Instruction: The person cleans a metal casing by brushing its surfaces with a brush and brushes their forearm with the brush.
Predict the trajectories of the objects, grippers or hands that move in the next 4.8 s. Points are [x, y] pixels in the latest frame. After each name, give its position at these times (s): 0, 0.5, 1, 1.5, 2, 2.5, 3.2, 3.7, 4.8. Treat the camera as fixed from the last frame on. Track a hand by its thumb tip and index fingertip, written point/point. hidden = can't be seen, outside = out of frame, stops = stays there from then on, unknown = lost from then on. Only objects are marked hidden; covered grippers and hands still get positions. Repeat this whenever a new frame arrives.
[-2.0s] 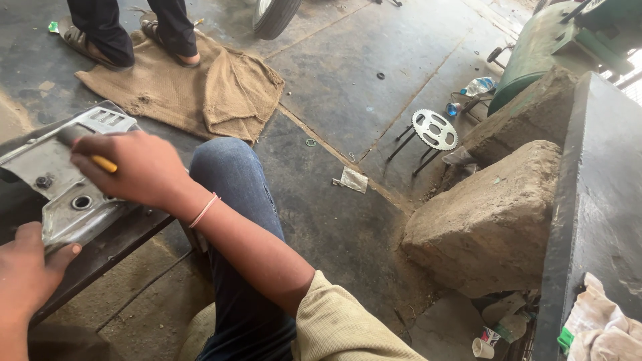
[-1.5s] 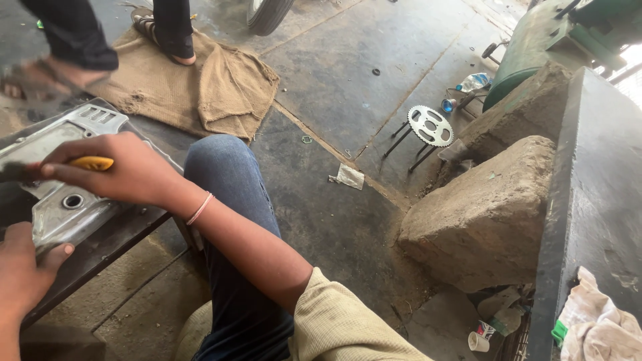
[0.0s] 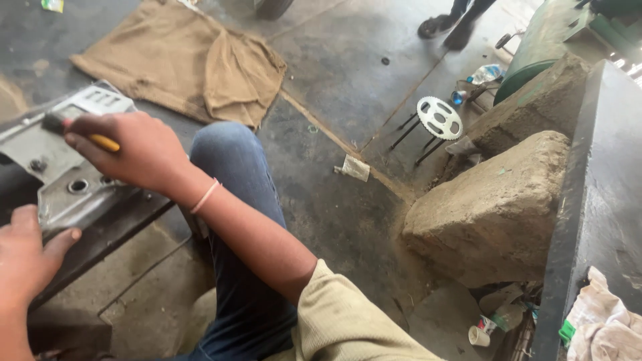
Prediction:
yellow-handled paintbrush: [81, 131] [81, 140] [76, 147] [68, 160] [85, 139] [61, 157] [66, 150] stops
left hand: [78, 232]/[31, 226] [79, 237]/[31, 229] [82, 235]/[33, 231] [82, 237]/[35, 239] [82, 237]/[34, 236] stops
right hand: [68, 149]/[66, 139] [66, 154]/[63, 143] [62, 159]/[52, 146] [57, 157]/[59, 154] [60, 152]/[64, 147] [54, 158]/[56, 154] [56, 156]/[60, 149] [53, 161]/[56, 151] [51, 162]/[55, 154]

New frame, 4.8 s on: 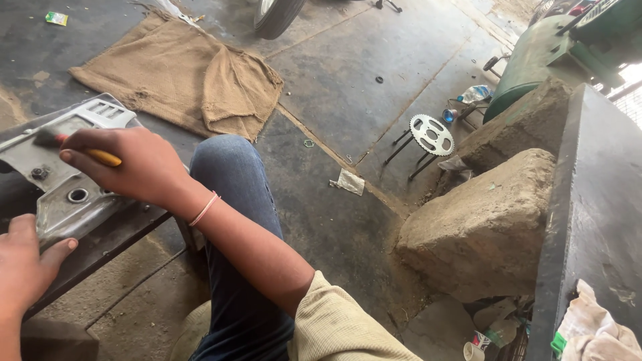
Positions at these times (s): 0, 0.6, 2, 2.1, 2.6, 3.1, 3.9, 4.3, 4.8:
yellow-handled paintbrush: [78, 147] [81, 144] [79, 156] [71, 162] [86, 150] [86, 151] [86, 151] [86, 153] [103, 142]
left hand: [74, 242]/[29, 234] [73, 239]/[38, 236] [78, 239]/[32, 230] [79, 241]/[35, 232] [79, 239]/[36, 235] [82, 237]/[39, 234] stops
right hand: [61, 162]/[64, 155] [62, 160]/[64, 152] [66, 171]/[61, 159] [66, 173]/[61, 162] [72, 168]/[71, 160] [75, 167]/[75, 157] [75, 167]/[76, 158] [76, 166]/[75, 157] [87, 155]/[86, 147]

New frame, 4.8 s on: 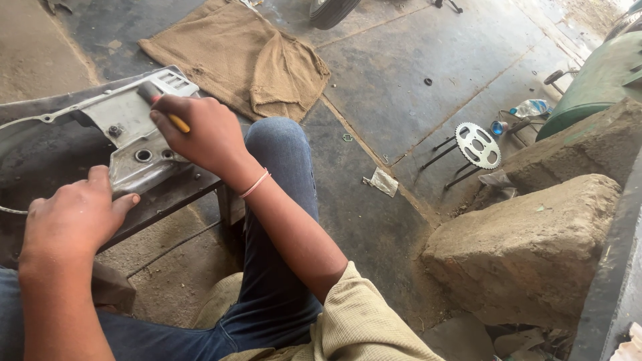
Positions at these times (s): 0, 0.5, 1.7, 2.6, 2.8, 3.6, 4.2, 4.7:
yellow-handled paintbrush: [164, 107] [151, 116] [168, 120] [162, 109] stops
left hand: [133, 196]/[98, 188] [131, 196]/[96, 188] [160, 186]/[133, 172] stops
right hand: [149, 118]/[149, 111] [141, 122]/[139, 116] [159, 120]/[158, 115] [162, 113]/[162, 104] [159, 112]/[161, 103] stops

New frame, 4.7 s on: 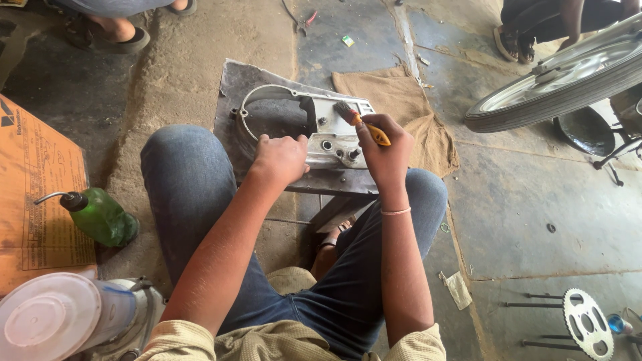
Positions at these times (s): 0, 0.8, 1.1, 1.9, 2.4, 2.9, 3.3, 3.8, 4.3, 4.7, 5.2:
yellow-handled paintbrush: [362, 123] [360, 124] [367, 126] [364, 129] [359, 130] [351, 128] [348, 130] [358, 130] [353, 132] [353, 132] [360, 127]
left hand: [308, 169]/[297, 148] [307, 169]/[297, 148] [310, 169]/[300, 148] [294, 170]/[281, 152] stops
right hand: [360, 123]/[363, 120] [358, 124]/[360, 121] [364, 126]/[367, 123] [355, 129]/[361, 126] [354, 131]/[358, 127] [350, 130]/[354, 124] [348, 130]/[347, 125] [353, 128]/[357, 133] [352, 126]/[346, 128] [354, 126]/[351, 129] [354, 126]/[356, 131]

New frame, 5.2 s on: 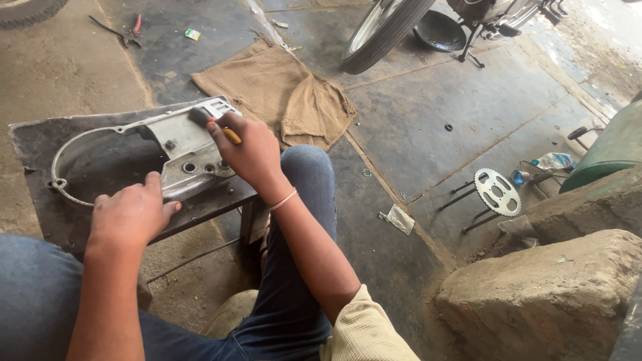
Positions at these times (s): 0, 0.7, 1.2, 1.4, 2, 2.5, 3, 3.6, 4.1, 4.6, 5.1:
yellow-handled paintbrush: [217, 125] [212, 129] [217, 127] [217, 126] [214, 127] [218, 122] [203, 138] [202, 140] [203, 141] [231, 129] [224, 130]
left hand: [178, 203]/[153, 189] [182, 203]/[156, 188] [185, 202]/[159, 186] [185, 201]/[160, 185] [190, 200]/[165, 183] [189, 198]/[163, 180] [185, 197]/[159, 179] [188, 199]/[162, 182] stops
right hand: [207, 128]/[216, 130] [206, 133]/[214, 134] [208, 127]/[217, 126] [206, 126]/[215, 124] [207, 126]/[211, 124] [208, 121]/[217, 120] [200, 132]/[204, 137] [202, 131]/[204, 137] [204, 133]/[209, 140] [230, 122]/[228, 126] [219, 123]/[219, 126]

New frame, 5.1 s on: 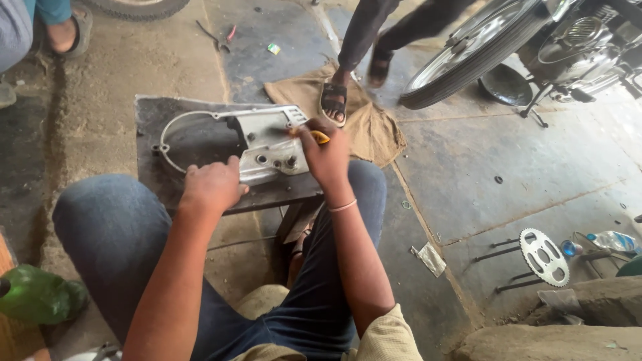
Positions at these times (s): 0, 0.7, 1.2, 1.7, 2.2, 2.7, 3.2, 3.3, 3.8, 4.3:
yellow-handled paintbrush: [303, 133] [299, 128] [295, 128] [330, 116] [251, 223] [242, 252] [200, 279] [199, 273] [221, 213] [199, 255]
left hand: [247, 187]/[231, 168] [245, 186]/[227, 168] [238, 183]/[216, 163] [258, 180]/[238, 165] [239, 164]/[228, 139] [241, 160]/[230, 137] stops
right hand: [301, 126]/[300, 128] [294, 122]/[294, 125] [300, 122]/[298, 122] [333, 120]/[325, 118] [268, 226]/[257, 225] [249, 263]/[244, 258] [226, 280]/[227, 280] [225, 274]/[225, 277] [235, 231]/[226, 227] [216, 263]/[201, 254]

